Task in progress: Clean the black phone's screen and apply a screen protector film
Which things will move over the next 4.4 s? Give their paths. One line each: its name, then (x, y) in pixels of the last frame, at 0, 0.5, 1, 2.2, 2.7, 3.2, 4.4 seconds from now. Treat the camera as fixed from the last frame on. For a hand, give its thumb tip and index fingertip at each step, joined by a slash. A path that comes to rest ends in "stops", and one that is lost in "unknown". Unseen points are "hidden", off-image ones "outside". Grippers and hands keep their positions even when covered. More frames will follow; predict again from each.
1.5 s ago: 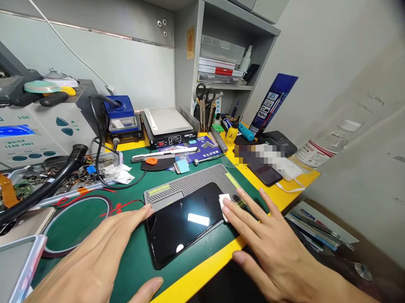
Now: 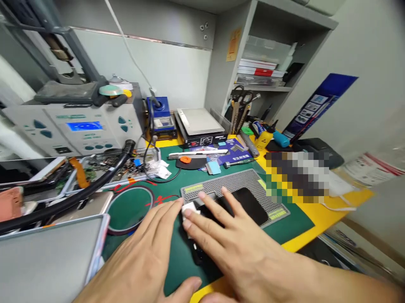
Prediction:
small white cleaning wipe: (189, 213) (238, 196) (258, 200) (245, 222) (264, 208) (244, 187) (232, 210)
right hand: (202, 298)/(184, 227) (253, 254)/(237, 203) (273, 245)/(259, 202) (251, 285)/(244, 230) (279, 252)/(266, 211) (259, 229)/(246, 191) (251, 271)/(233, 217)

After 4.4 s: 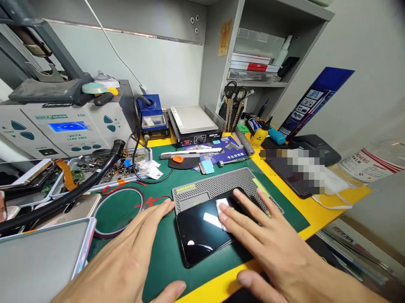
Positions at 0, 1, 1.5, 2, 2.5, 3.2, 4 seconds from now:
small white cleaning wipe: (223, 210) (222, 226) (180, 244) (237, 227) (225, 234) (235, 188) (266, 218)
left hand: (165, 267)/(168, 208) (168, 274)/(169, 208) (168, 265)/(171, 211) (163, 265)/(166, 210) (164, 271)/(169, 210) unknown
right hand: (241, 274)/(223, 218) outside/(221, 241) outside/(176, 267) (246, 274)/(236, 237) (235, 298)/(221, 247) (241, 224)/(232, 191) (279, 240)/(265, 229)

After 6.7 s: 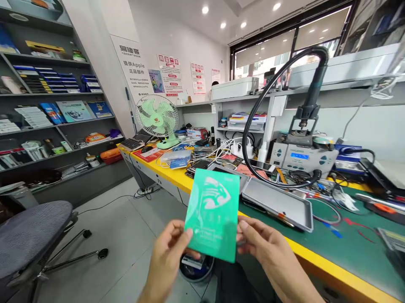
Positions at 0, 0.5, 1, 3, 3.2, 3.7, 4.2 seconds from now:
green screen protector packaging sheet: (213, 214) outside outside (227, 170) stops
left hand: (191, 225)/(191, 230) (263, 297)/(270, 291) (275, 291)/outside (233, 172)/(227, 171) (362, 298)/(393, 275) outside outside
right hand: (243, 231)/(240, 239) outside (309, 302)/outside outside outside unknown

